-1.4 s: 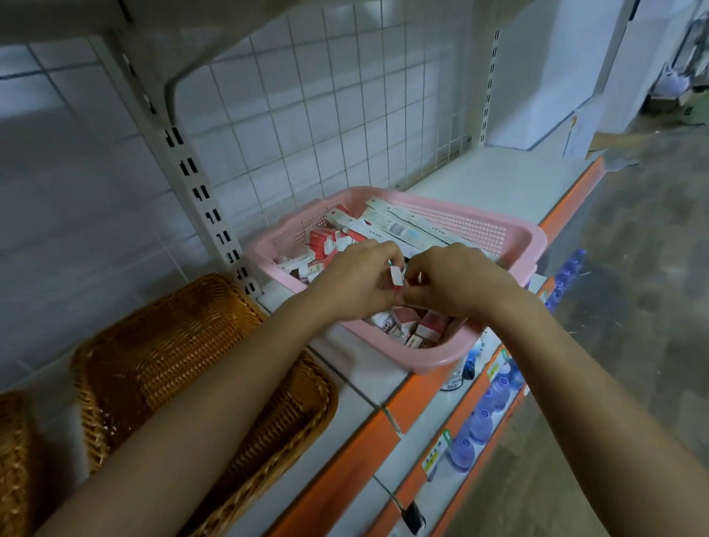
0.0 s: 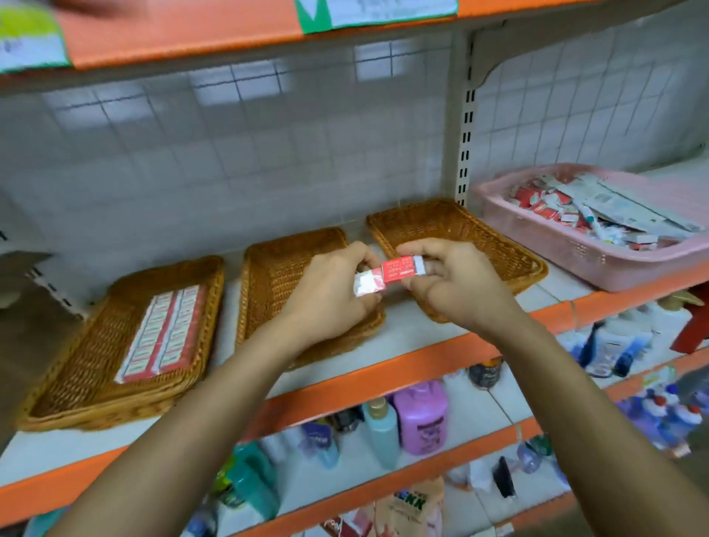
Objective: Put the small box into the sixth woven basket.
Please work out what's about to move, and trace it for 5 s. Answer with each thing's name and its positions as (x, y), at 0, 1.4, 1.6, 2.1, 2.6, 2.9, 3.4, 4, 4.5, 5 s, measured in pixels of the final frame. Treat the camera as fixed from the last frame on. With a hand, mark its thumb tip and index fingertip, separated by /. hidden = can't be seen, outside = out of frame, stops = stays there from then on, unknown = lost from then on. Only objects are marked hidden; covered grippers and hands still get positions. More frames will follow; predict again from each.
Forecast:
small red and white box: (369, 281) (103, 273) (117, 272) (131, 285) (140, 289) (146, 292) stops
small red and white box: (403, 268) (108, 272) (133, 266) (159, 284) (160, 289) (163, 289) stops
left hand: (379, 295)/(379, 269) (148, 266)/(138, 257) (160, 275)/(152, 258) (149, 292)/(160, 269) (155, 287)/(164, 270) (152, 290)/(167, 285) (153, 297)/(162, 294) (153, 297)/(160, 294) (152, 296)/(159, 293) (162, 291)/(163, 288)
right hand: (403, 279)/(392, 252) (142, 259)/(138, 268) (150, 255)/(161, 243) (179, 282)/(184, 279) (176, 287)/(181, 281) (181, 289)/(187, 281) stops

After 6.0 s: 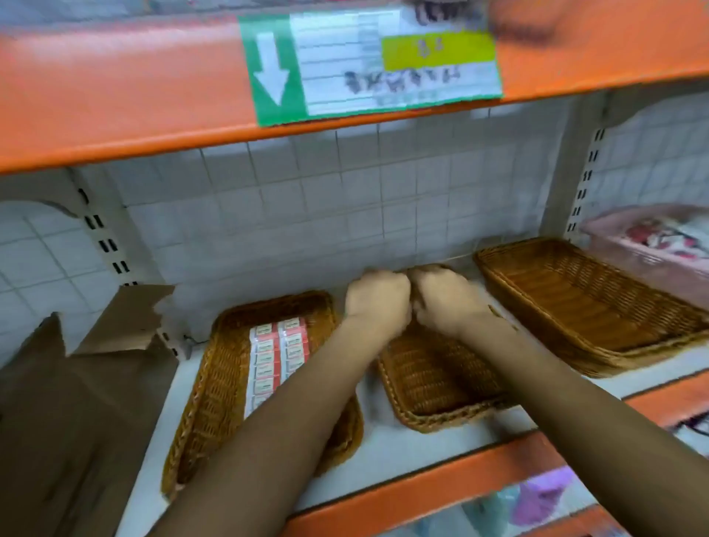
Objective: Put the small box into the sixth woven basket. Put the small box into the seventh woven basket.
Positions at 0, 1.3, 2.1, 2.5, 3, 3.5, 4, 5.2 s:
small red and white box: hidden hidden (683, 240) (682, 232) (681, 222) (705, 231) (663, 278) (346, 372)
small red and white box: hidden hidden (699, 232) (698, 224) (698, 215) outside outside (377, 342)
left hand: (402, 294)/(395, 286) outside outside/(687, 231) (690, 238)/(667, 242) (688, 215)/(670, 217) (708, 236)/(708, 213) (684, 288)/(672, 262) (367, 378)/(349, 346)
right hand: (412, 296)/(406, 280) outside (705, 242)/(673, 229) (683, 242)/(674, 243) (705, 214)/(688, 216) outside (703, 282)/(708, 258) (382, 357)/(357, 342)

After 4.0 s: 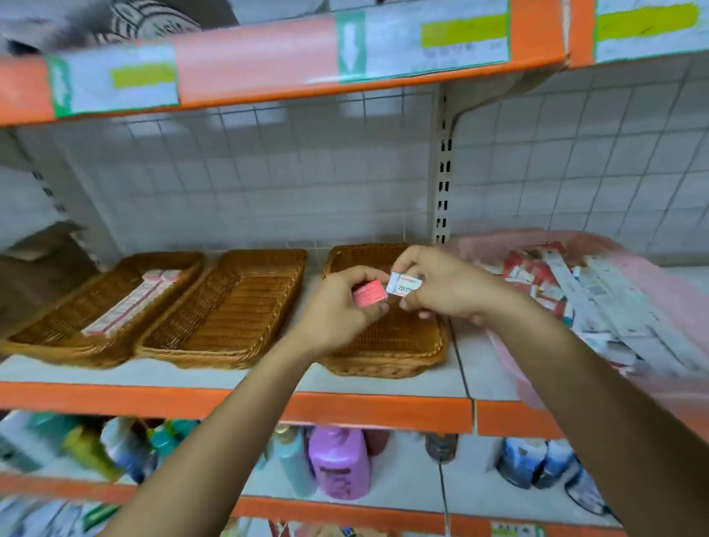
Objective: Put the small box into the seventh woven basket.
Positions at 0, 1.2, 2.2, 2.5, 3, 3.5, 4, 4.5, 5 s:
small red and white box: (370, 293) (61, 301) (96, 264) (99, 267) (98, 269) (84, 260) (94, 256) (97, 261) (104, 275)
small red and white box: (404, 286) (128, 289) (155, 274) (159, 278) (155, 281) stops
left hand: (388, 308)/(392, 282) (111, 310)/(113, 287) (135, 272)/(142, 258) (139, 273)/(146, 258) (139, 275)/(147, 259) (131, 267)/(135, 256) (132, 264)/(131, 251) (133, 270)/(143, 257) (131, 279)/(145, 275)
right hand: (403, 306)/(392, 282) (129, 300)/(122, 286) (157, 272)/(166, 269) (160, 280)/(171, 271) (157, 281)/(167, 272) (156, 280)/(166, 267) (143, 266)/(156, 253) (152, 276)/(158, 264) (157, 285)/(167, 272)

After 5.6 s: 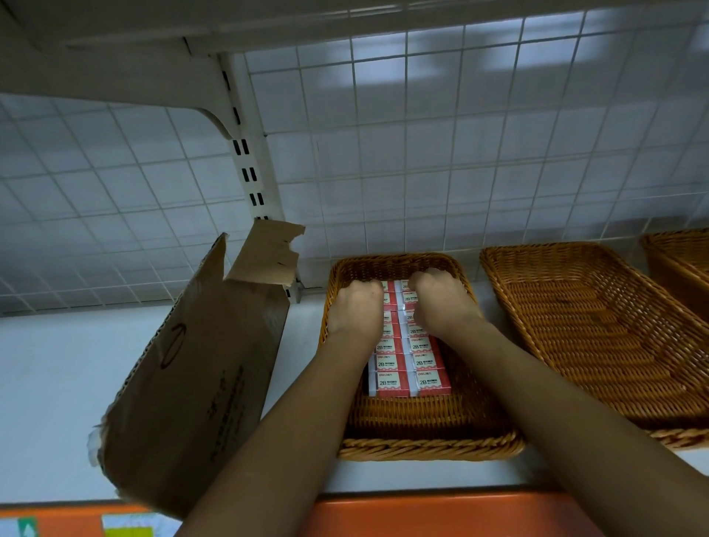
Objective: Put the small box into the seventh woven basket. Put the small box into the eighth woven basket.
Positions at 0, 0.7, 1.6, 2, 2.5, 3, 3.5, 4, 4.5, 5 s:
left hand: (370, 296)/(370, 290) (373, 302)/(371, 287) (372, 297)/(372, 286) (427, 271)/(426, 254) outside outside outside outside outside outside
right hand: (412, 303)/(412, 286) (416, 300)/(414, 283) (413, 297)/(413, 284) (441, 280)/(443, 257) outside outside outside outside outside outside

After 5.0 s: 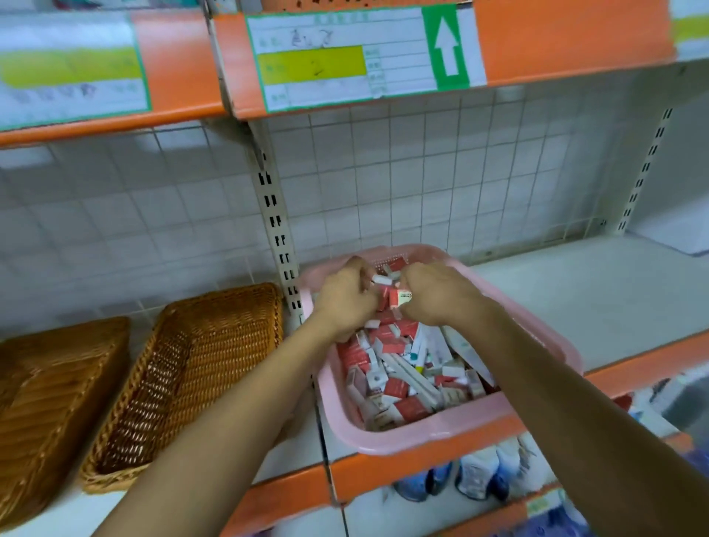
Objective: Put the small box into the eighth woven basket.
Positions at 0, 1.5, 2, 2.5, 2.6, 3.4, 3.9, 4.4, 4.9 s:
small red and white box: (381, 281) outside outside outside outside outside outside outside outside
small red and white box: (400, 297) outside outside outside outside outside outside hidden hidden
left hand: (376, 288)/(375, 278) outside outside outside outside outside outside outside outside
right hand: (400, 307)/(402, 290) outside outside outside outside outside outside outside outside

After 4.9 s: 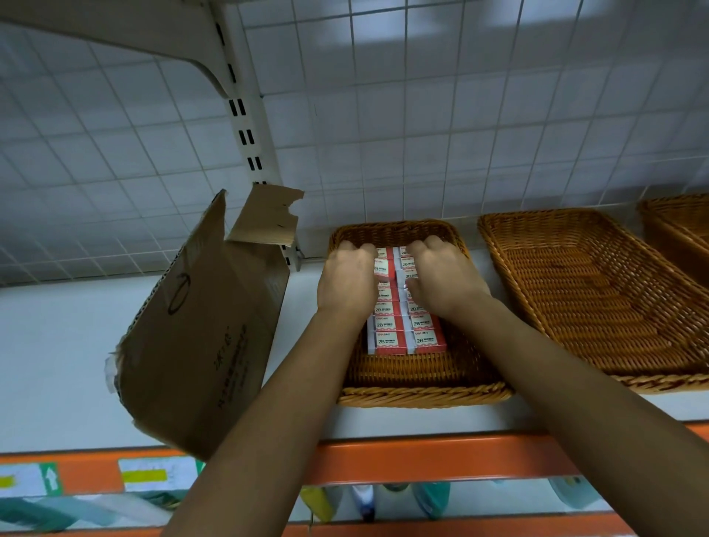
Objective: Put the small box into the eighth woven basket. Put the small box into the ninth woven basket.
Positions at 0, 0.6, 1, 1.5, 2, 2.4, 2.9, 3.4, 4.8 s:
left hand: (375, 268)/(371, 251) (372, 273)/(368, 267) (378, 274)/(368, 258) (381, 271)/(375, 257) (513, 242)/(509, 225) outside outside outside outside
right hand: (404, 273)/(408, 245) (415, 276)/(413, 261) (415, 274)/(413, 260) (412, 274)/(411, 254) (527, 248)/(528, 226) outside outside outside outside

